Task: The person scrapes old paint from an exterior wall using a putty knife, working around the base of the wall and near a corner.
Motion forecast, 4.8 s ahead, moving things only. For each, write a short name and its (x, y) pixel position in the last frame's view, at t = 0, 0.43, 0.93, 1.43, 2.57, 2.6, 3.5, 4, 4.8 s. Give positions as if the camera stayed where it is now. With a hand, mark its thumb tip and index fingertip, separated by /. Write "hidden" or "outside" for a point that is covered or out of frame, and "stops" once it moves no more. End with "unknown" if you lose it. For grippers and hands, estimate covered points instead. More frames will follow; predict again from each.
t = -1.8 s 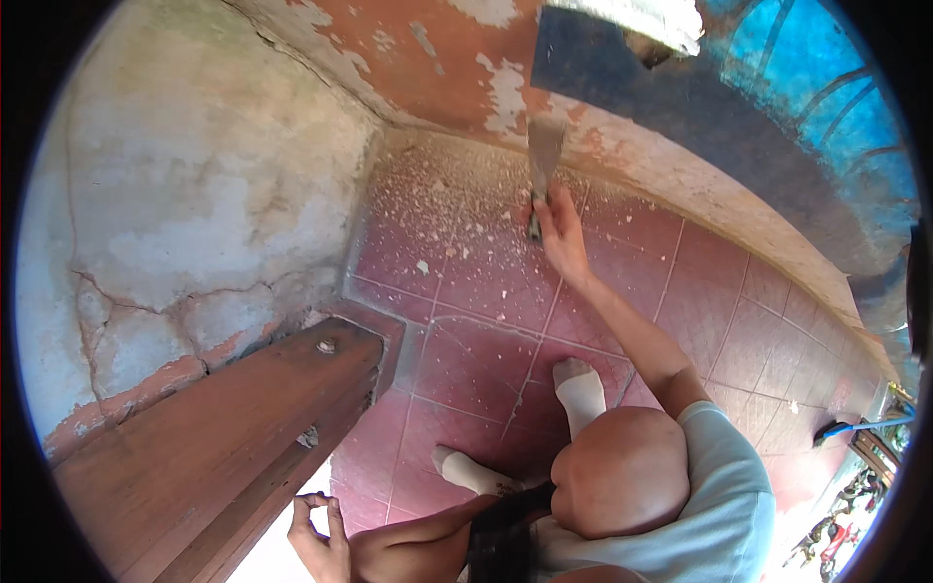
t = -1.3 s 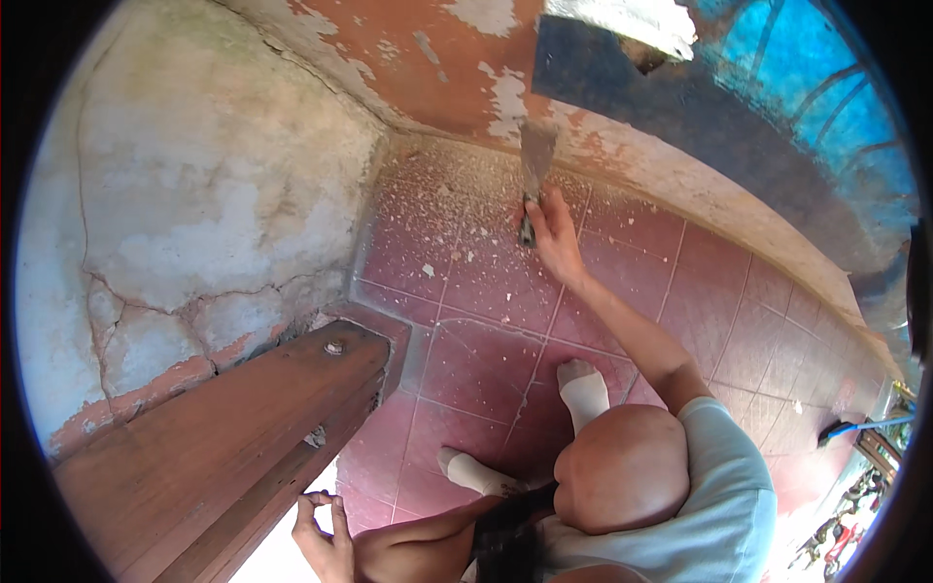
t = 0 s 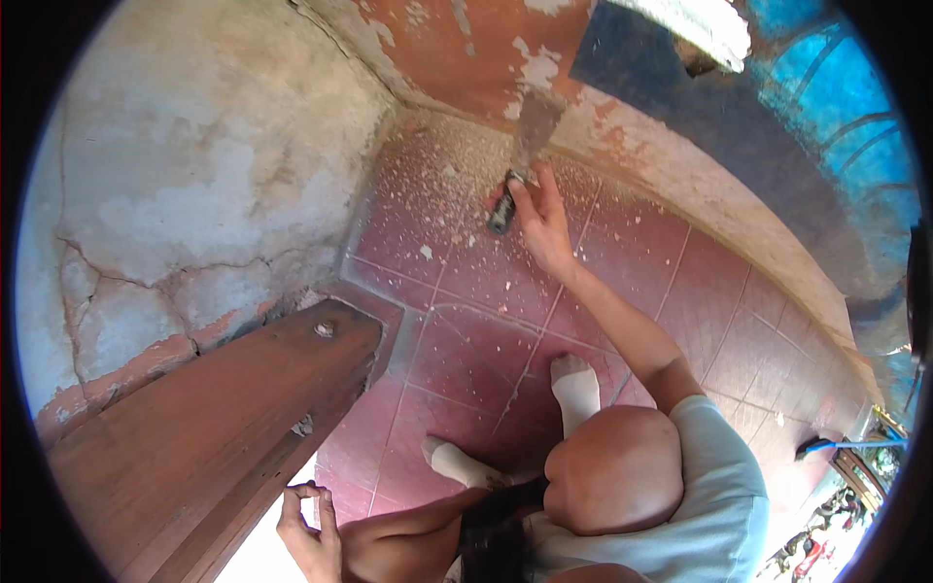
putty knife with black handle: (523, 160) (532, 148) (531, 134) (534, 146) (538, 134) (536, 124) (530, 121) (521, 108) (551, 137)
right hand: (519, 184)/(522, 164) (524, 167)/(523, 147) (526, 160)/(526, 135) (527, 165)/(526, 142) (525, 149)/(522, 129) (527, 150)/(523, 133) (521, 147)/(521, 118) (514, 139)/(512, 108) (543, 152)/(540, 124)

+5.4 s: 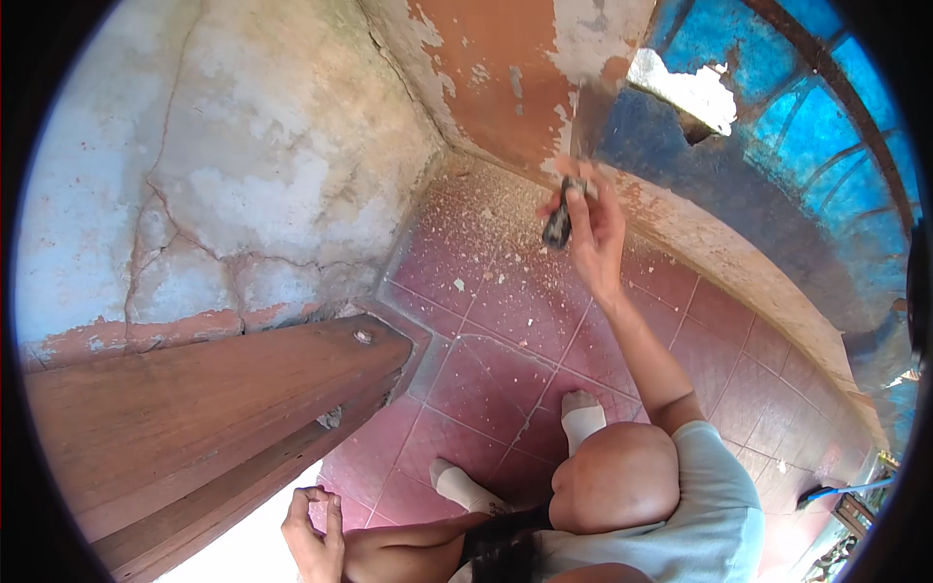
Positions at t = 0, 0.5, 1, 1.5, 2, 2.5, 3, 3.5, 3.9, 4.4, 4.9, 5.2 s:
putty knife with black handle: (577, 163) (574, 159) (572, 145) (561, 163) (566, 144) (573, 165) (573, 158) (569, 156) (575, 141) (582, 165) (580, 157) (585, 158)
right hand: (569, 184)/(566, 161) (568, 178)/(561, 161) (566, 171)/(556, 152) (554, 188)/(545, 176) (557, 170)/(546, 159) (566, 190)/(556, 177) (567, 185)/(557, 169) (565, 180)/(556, 163) (570, 169)/(563, 144) (576, 182)/(568, 161) (575, 186)/(567, 167) (578, 182)/(568, 169)

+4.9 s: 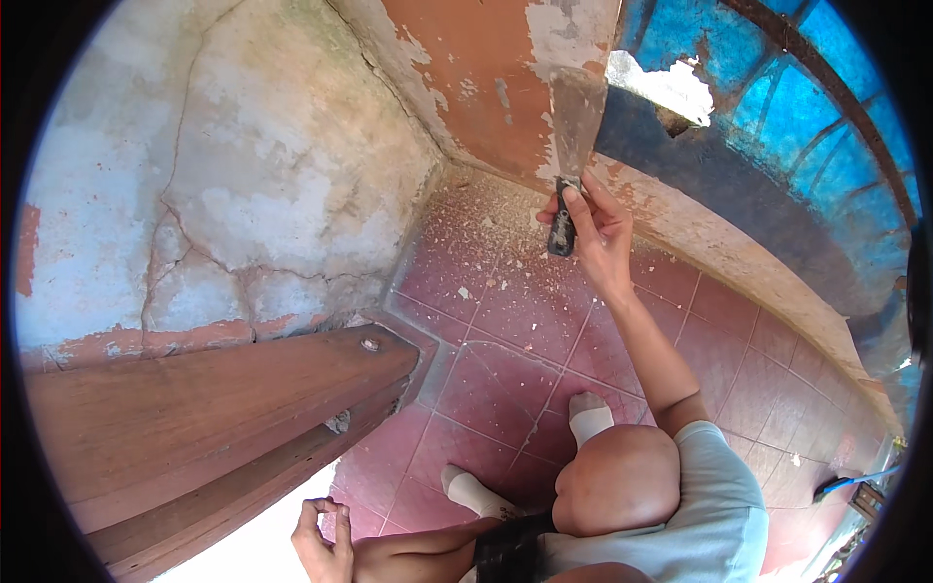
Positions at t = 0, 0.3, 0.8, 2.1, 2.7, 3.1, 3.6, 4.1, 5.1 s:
right hand: (567, 191)/(559, 174) (569, 187)/(560, 176) (571, 177)/(560, 164) (568, 190)/(559, 171) (563, 190)/(553, 171) (563, 186)/(555, 167) (559, 185)/(547, 169) (555, 178)/(547, 157) (579, 186)/(571, 168)

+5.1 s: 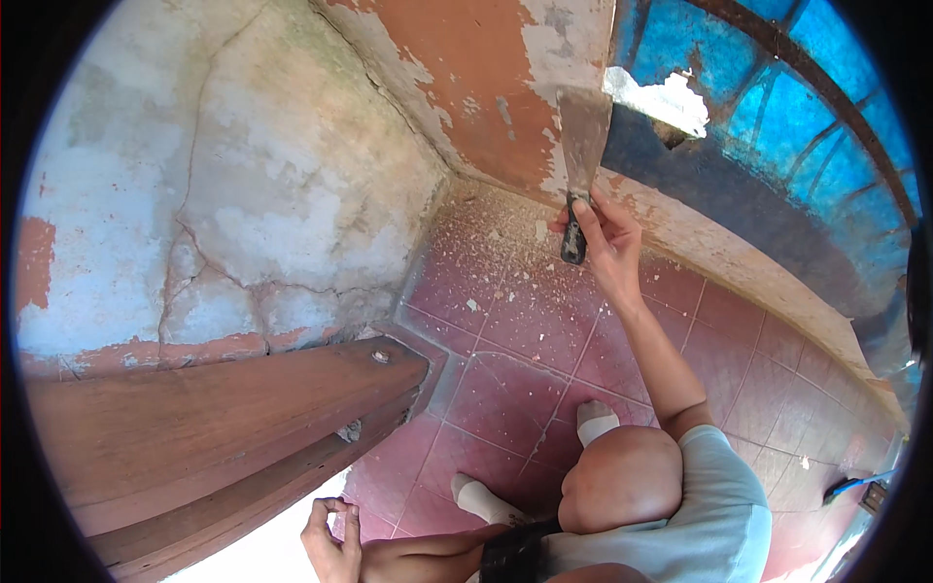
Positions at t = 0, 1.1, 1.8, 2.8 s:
putty knife with black handle: (579, 176) (573, 145) (564, 105) (545, 93)
left hand: (351, 508)/(347, 509) (353, 522)/(349, 522) (351, 525)/(347, 525) (353, 530)/(347, 527)
right hand: (578, 197)/(570, 179) (569, 174)/(566, 150) (560, 135)/(553, 105) (540, 122)/(537, 92)

